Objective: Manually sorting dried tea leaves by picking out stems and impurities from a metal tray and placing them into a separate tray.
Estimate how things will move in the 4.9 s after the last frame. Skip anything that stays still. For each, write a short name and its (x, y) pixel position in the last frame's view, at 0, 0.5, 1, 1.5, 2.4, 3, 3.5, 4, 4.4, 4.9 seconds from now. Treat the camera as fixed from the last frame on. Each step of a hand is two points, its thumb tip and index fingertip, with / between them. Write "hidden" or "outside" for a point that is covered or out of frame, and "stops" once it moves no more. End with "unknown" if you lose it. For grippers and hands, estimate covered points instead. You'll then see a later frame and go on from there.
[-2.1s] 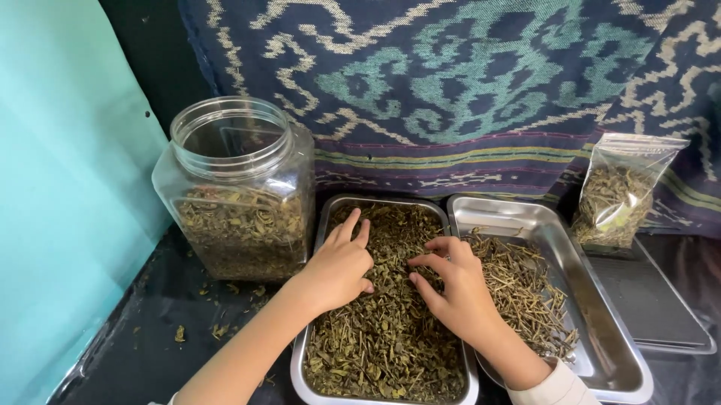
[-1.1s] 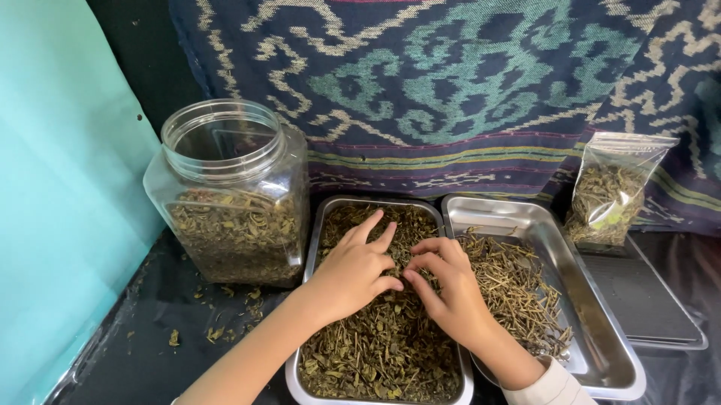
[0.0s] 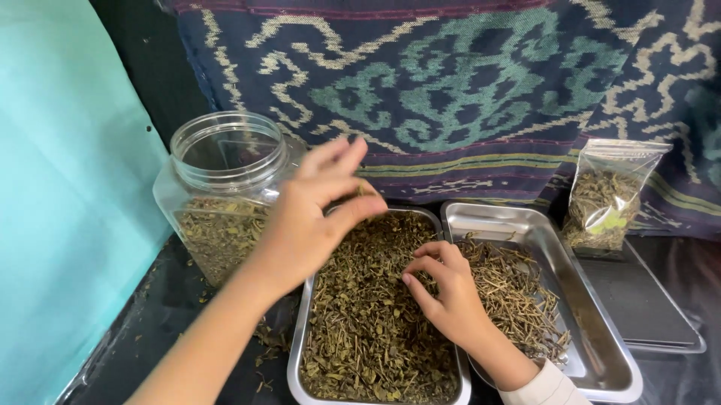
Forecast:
thin dried tea stem: hidden hidden hidden hidden hidden hidden (391, 275) (413, 268) hidden hidden
left hand: (384, 199)/(382, 205) (248, 141)/(208, 189) (244, 139)/(235, 137) (287, 142)/(270, 129) (380, 316)/(378, 271) (388, 295)/(385, 290) (386, 278)/(385, 276) (386, 273)/(384, 271) (384, 273)/(384, 269) (376, 279)/(380, 276)
right hand: (406, 277)/(405, 273) (405, 277)/(405, 274) (396, 286)/(395, 265) (403, 279)/(400, 270) (389, 318)/(389, 270) (398, 292)/(398, 280) (397, 295)/(394, 267) (417, 270)/(417, 266) (486, 284)/(491, 291) (434, 293)/(429, 276)

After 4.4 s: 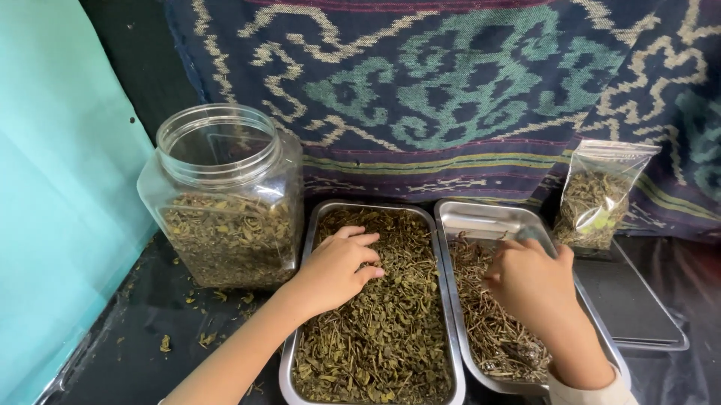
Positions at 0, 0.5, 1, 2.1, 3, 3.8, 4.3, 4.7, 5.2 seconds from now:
left hand: (381, 274)/(380, 270) (372, 279)/(377, 276) (409, 317)/(408, 265) (370, 309)/(347, 293) (392, 291)/(389, 266) (391, 290)/(387, 283) (366, 273)/(379, 261) (385, 296)/(385, 284) (382, 286)/(376, 286)
right hand: (483, 285)/(487, 292) (431, 294)/(426, 276) (420, 292)/(419, 289) (408, 309)/(414, 271) (405, 294)/(397, 276) (396, 296)/(397, 284) (409, 288)/(409, 274) (406, 289)/(404, 281) (402, 298)/(405, 292)

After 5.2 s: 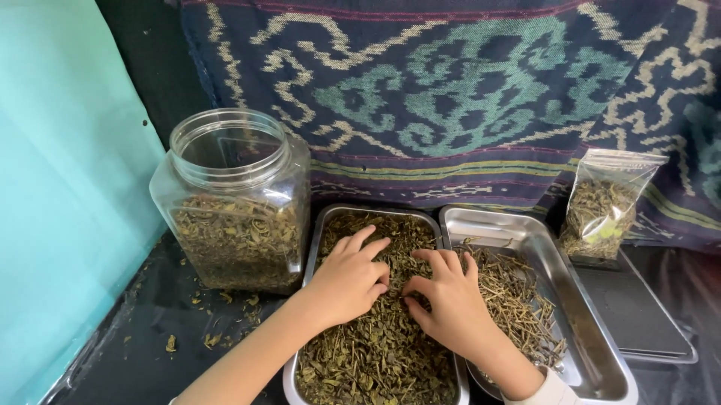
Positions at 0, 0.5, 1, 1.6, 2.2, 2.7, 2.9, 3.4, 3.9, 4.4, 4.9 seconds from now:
left hand: (386, 290)/(380, 291) (394, 281)/(397, 251) (371, 276)/(379, 273) (389, 282)/(390, 281) (404, 287)/(407, 272) (347, 312)/(336, 306) (341, 293)/(332, 306) (390, 298)/(381, 301) (384, 280)/(382, 277) (389, 278)/(390, 268) (405, 279)/(405, 278)
right hand: (406, 302)/(409, 297) (420, 294)/(421, 293) (421, 287)/(419, 290) (455, 288)/(454, 273) (418, 290)/(416, 283) (484, 286)/(490, 302) (471, 293)/(465, 291) (402, 302)/(400, 284) (454, 280)/(449, 272) (467, 299)/(464, 287) (414, 289)/(412, 275)

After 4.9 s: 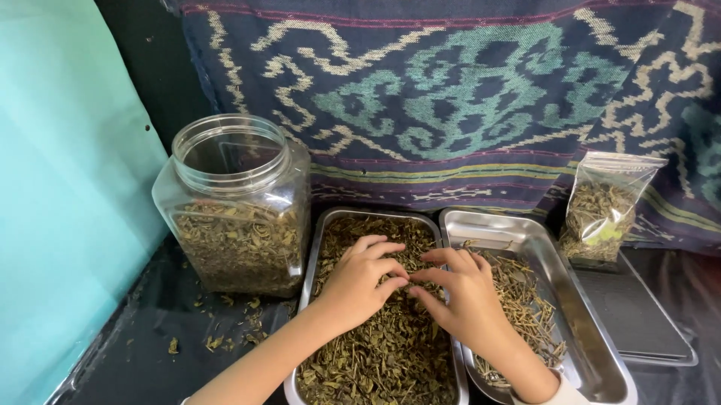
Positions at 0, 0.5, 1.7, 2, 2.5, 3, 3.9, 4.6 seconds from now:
left hand: (405, 282)/(405, 281) (397, 282)/(401, 265) (384, 272)/(388, 271) (383, 271)/(387, 271) (376, 268)/(381, 271) (373, 273)/(377, 269) (377, 279)/(378, 276) (403, 294)/(397, 285)
right hand: (414, 292)/(412, 278) (483, 288)/(487, 303) (427, 287)/(422, 279) (420, 296)/(416, 288) (428, 267)/(427, 265) (409, 263)/(413, 262) (455, 313)/(454, 307) (432, 277)/(429, 275)

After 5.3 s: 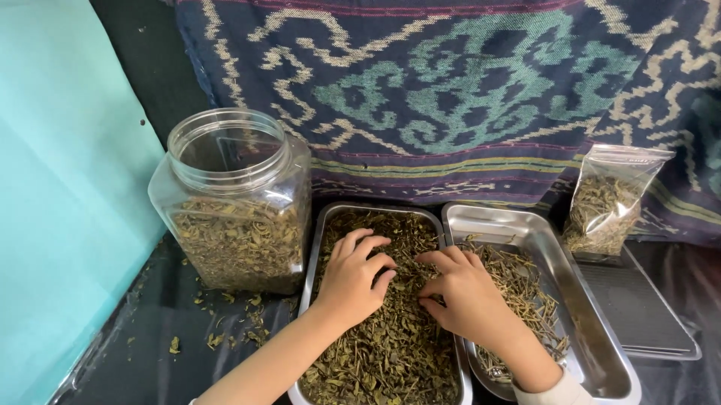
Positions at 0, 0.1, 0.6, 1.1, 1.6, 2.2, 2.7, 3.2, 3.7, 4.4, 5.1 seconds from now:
left hand: (394, 272)/(392, 267) (395, 270)/(392, 266) (402, 275)/(401, 270) (406, 282)/(403, 277) (382, 269)/(390, 271) (385, 278)/(390, 277) (389, 280)/(396, 274) (389, 285)/(394, 286) (389, 281)/(394, 282) (385, 277)/(389, 281) (384, 275)/(388, 278)
right hand: (422, 303)/(421, 301) (423, 300)/(424, 297) (425, 279)/(426, 280) (414, 285)/(414, 277) (496, 281)/(505, 274) (428, 280)/(430, 276) (468, 273)/(473, 274) (427, 272)/(426, 262) (420, 258)/(421, 259) (442, 271)/(440, 263) (420, 252)/(419, 254)

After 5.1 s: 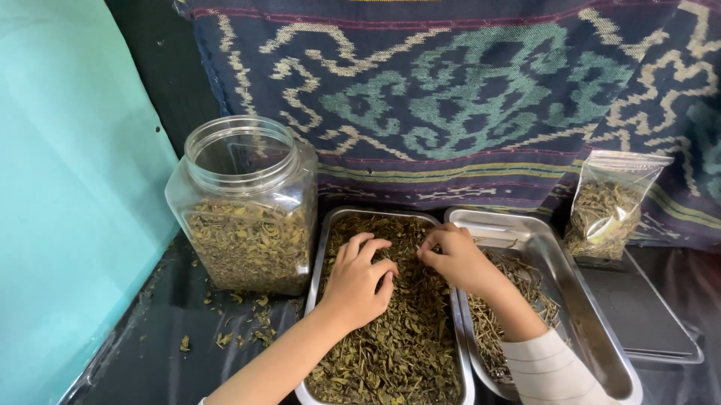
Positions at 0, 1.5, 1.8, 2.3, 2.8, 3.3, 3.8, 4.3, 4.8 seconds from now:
small dried tea sprig: hidden hidden hidden hidden hidden hidden hidden (378, 296) (398, 274)
left hand: (387, 274)/(391, 278) (390, 289)/(384, 290) (389, 287)/(386, 287) (357, 346)/(329, 337) (369, 306)/(364, 315) (394, 293)/(393, 297) (370, 356)/(335, 337) (379, 304)/(372, 313) (396, 277)/(396, 283)
right hand: (422, 253)/(422, 255) (399, 295)/(397, 284) (402, 291)/(401, 284) (448, 278)/(447, 267) (450, 286)/(445, 275) (398, 300)/(400, 291) (408, 288)/(408, 276) (406, 290)/(408, 284) (403, 285)/(406, 273)

